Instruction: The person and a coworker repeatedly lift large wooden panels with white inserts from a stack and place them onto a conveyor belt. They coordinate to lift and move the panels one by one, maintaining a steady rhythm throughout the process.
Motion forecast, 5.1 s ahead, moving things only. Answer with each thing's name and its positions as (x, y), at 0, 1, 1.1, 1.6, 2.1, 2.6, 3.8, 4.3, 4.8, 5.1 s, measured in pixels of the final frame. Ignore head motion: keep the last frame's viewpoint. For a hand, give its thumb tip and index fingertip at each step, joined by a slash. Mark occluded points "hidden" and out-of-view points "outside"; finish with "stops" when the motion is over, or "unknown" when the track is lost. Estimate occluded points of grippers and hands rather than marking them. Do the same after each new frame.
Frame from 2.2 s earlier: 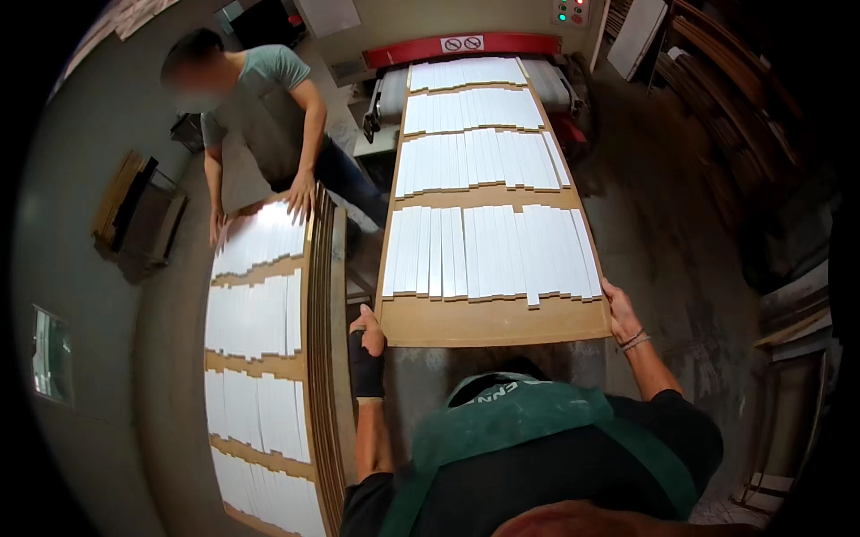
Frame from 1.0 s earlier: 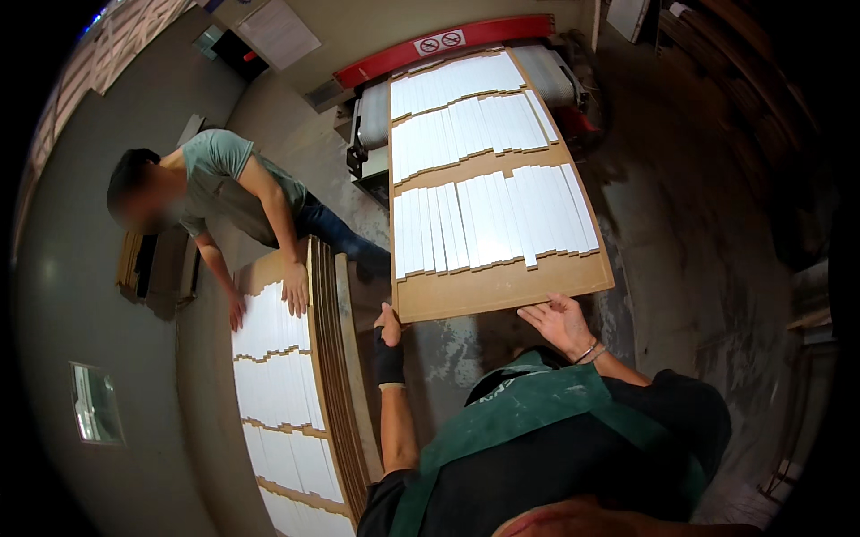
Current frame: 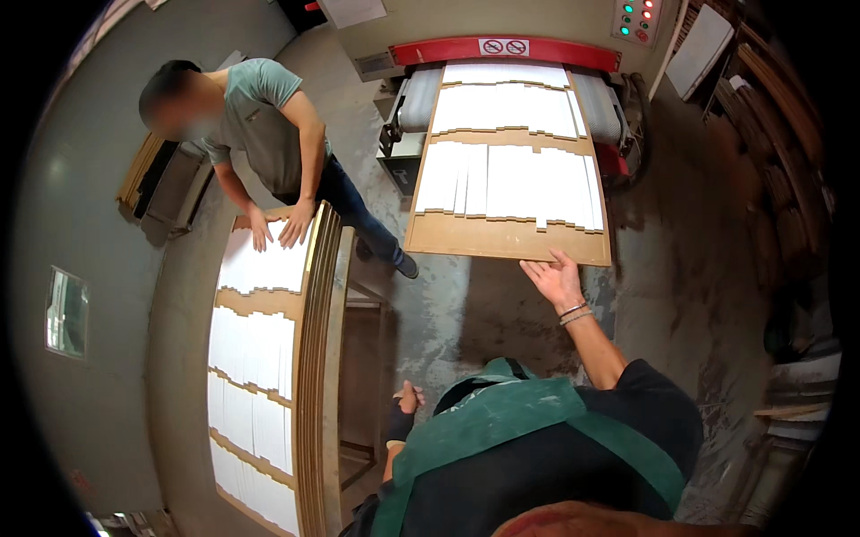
wooden panel with white strips: (505, 110) (496, 128) (495, 133) (545, 140) (548, 142) (548, 142) (548, 142) (548, 142) hidden hidden
wooden panel with white strips: (251, 376) (251, 376) (251, 376) (251, 376) (251, 376) (330, 356) (331, 329) (325, 316) (347, 303) (335, 337)
left hand: (406, 380)/(421, 391) (429, 426)/(442, 436) (433, 426)/(446, 436) (457, 437)/(470, 449) (379, 457)/(395, 453) (279, 481)/(291, 481) (249, 456)/(257, 465) (240, 435)/(249, 447) (266, 407)/(272, 418) (256, 412)/(266, 428)
right hand: (554, 248)/(540, 247) (552, 205)/(540, 212) (555, 202)/(543, 210) (578, 172)/(567, 176) (524, 331)/(521, 338) (469, 421)/(464, 429) (401, 499)/(407, 501) (419, 474)/(408, 481) (469, 467)/(455, 462) (472, 473)/(458, 466)

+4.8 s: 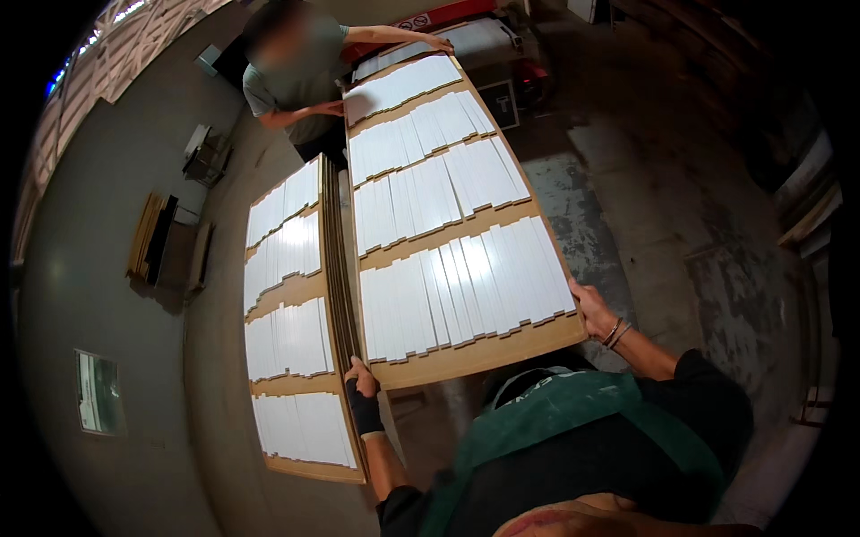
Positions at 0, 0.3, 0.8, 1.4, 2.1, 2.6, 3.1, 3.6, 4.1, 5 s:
wooden panel with white strips: (433, 177) (432, 219) (425, 209) (413, 233) (418, 186) (426, 165) (396, 147) (389, 137) (399, 116) (396, 113)
left hand: (359, 360)/(368, 370) (356, 355)/(369, 374) (358, 368)/(370, 386) (364, 336)/(379, 355) (356, 327)/(369, 348) (355, 324)/(370, 336) (373, 372)/(395, 377) (404, 400)/(424, 408) (420, 406)/(437, 414) (442, 424)/(456, 431)
right hand: (571, 280)/(557, 291) (576, 286)/(561, 296) (582, 298)/(568, 308) (592, 266)/(577, 274) (596, 286)/(566, 289) (528, 313)/(510, 314) (519, 291)/(512, 297) (515, 261)/(511, 271) (512, 232)/(500, 241) (496, 184)/(493, 195)

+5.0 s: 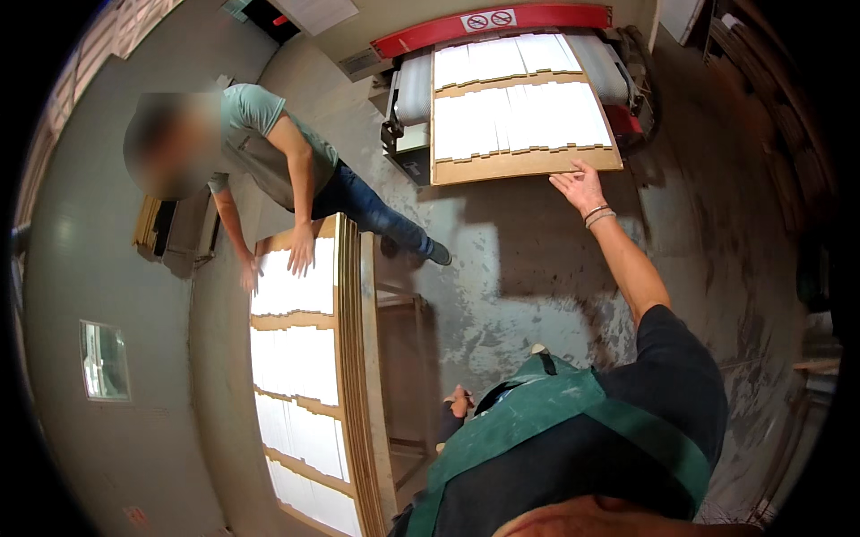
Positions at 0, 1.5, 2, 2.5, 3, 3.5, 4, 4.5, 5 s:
wooden panel with white strips: (505, 62) (529, 91) (529, 91) (529, 91) (529, 91) hidden hidden hidden hidden
wooden panel with white strips: (296, 392) (358, 394) (350, 430) (330, 381) (322, 357) (328, 349) (427, 302) (459, 293) (440, 239)
left hand: (459, 386)/(470, 395) (341, 472)/(349, 472) (327, 441)/(336, 446) (308, 455)/(320, 465) (304, 436)/(312, 447) (319, 402)/(328, 418) (355, 369)/(361, 386) (373, 345)/(379, 362) (368, 320)/(377, 337)
right hand: (573, 159)/(565, 169) (512, 388)/(508, 397) (493, 459)/(491, 462) (459, 469)/(464, 471) (461, 439)/(469, 446) (509, 403)/(493, 403) (579, 376)/(564, 376) (599, 377)/(585, 374) (608, 336)/(593, 339)

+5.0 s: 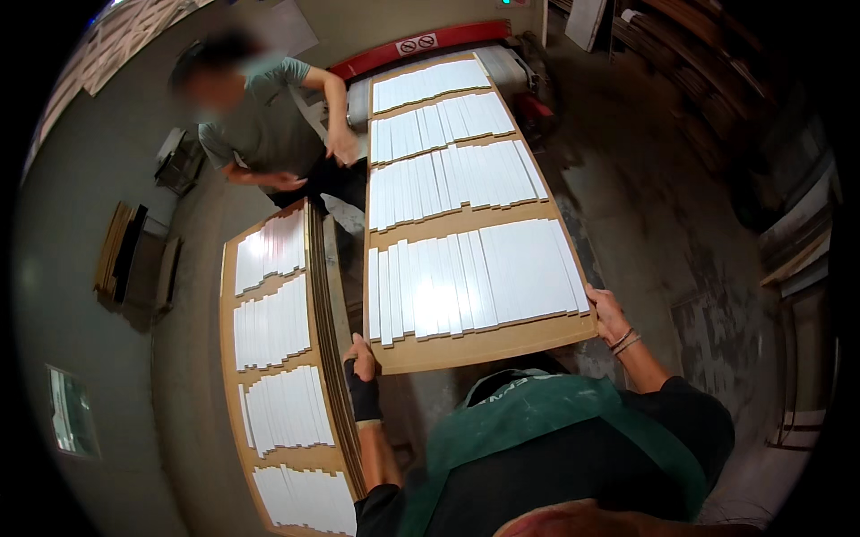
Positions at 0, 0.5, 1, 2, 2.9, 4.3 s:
wooden panel with white strips: (453, 172) (468, 140) (463, 112) (456, 89) (444, 89) (466, 101)
left hand: (357, 335)/(369, 353) (374, 298)/(386, 316) (362, 302)/(372, 318) (394, 350)/(407, 360) (424, 394)/(437, 400) (482, 417)/(492, 425)
right hand: (587, 285)/(575, 294) (597, 253)/(583, 260) (583, 283)/(553, 280) (524, 246)/(508, 252) (506, 206)/(493, 216) (518, 140)/(509, 150)

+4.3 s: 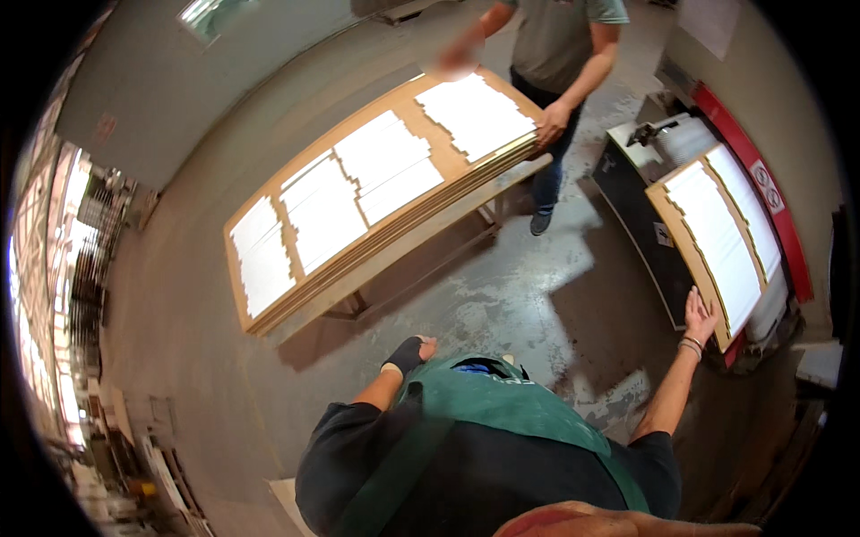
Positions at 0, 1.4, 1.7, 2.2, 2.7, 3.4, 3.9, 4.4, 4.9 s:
wooden panel with white strips: (732, 228) (324, 105) (324, 105) (324, 105) hidden hidden hidden hidden hidden
wooden panel with white strips: (363, 177) (463, 221) (445, 203) (430, 184) (466, 174) (540, 162) (606, 215) (610, 229) (652, 232)
left hand: (436, 343)/(430, 355) (290, 212)/(291, 220) (277, 209)/(275, 218) (240, 205)/(243, 219) (260, 194)/(263, 210) (302, 174)/(298, 189) (373, 206)/(371, 220) (385, 206)/(380, 219) (438, 194)/(429, 208)
right hand: (712, 298)/(700, 291) (352, 360)/(352, 362) (332, 338)/(334, 342) (351, 346)/(355, 348) (394, 343)/(383, 356) (458, 355)/(446, 339) (510, 406)/(499, 391) (518, 413)/(507, 399) (573, 409)/(563, 398)

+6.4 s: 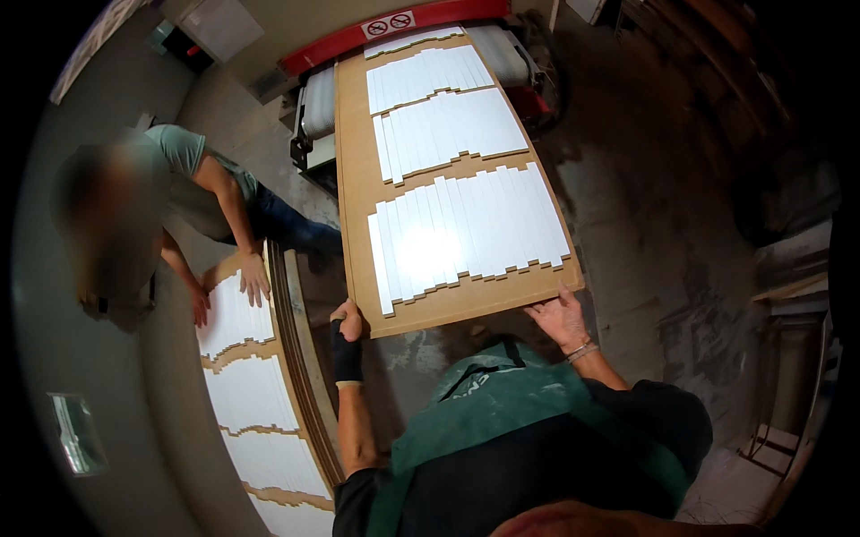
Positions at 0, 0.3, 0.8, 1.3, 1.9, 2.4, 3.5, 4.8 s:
wooden panel with white strips: (435, 134) (434, 123) (421, 101) (418, 81) (409, 65) (407, 61) (457, 95) (457, 95)
wooden panel with white strips: (255, 419) (255, 419) (255, 419) (255, 419) (255, 419) (255, 419) (255, 419) (297, 452)
left hand: (355, 306)/(359, 304) (353, 290)/(358, 300) (364, 337)/(380, 343) (395, 371)/(407, 380) (405, 385)/(415, 392) (412, 391)/(424, 396) (459, 451)/(466, 446) (301, 508)/(312, 516)
right hand: (562, 281)/(539, 275) (531, 277)/(512, 273) (516, 247)/(499, 245) (505, 215)/(488, 216) (494, 180)/(481, 182) (487, 154)/(480, 160) (496, 160)/(490, 163) (438, 502)/(441, 497)

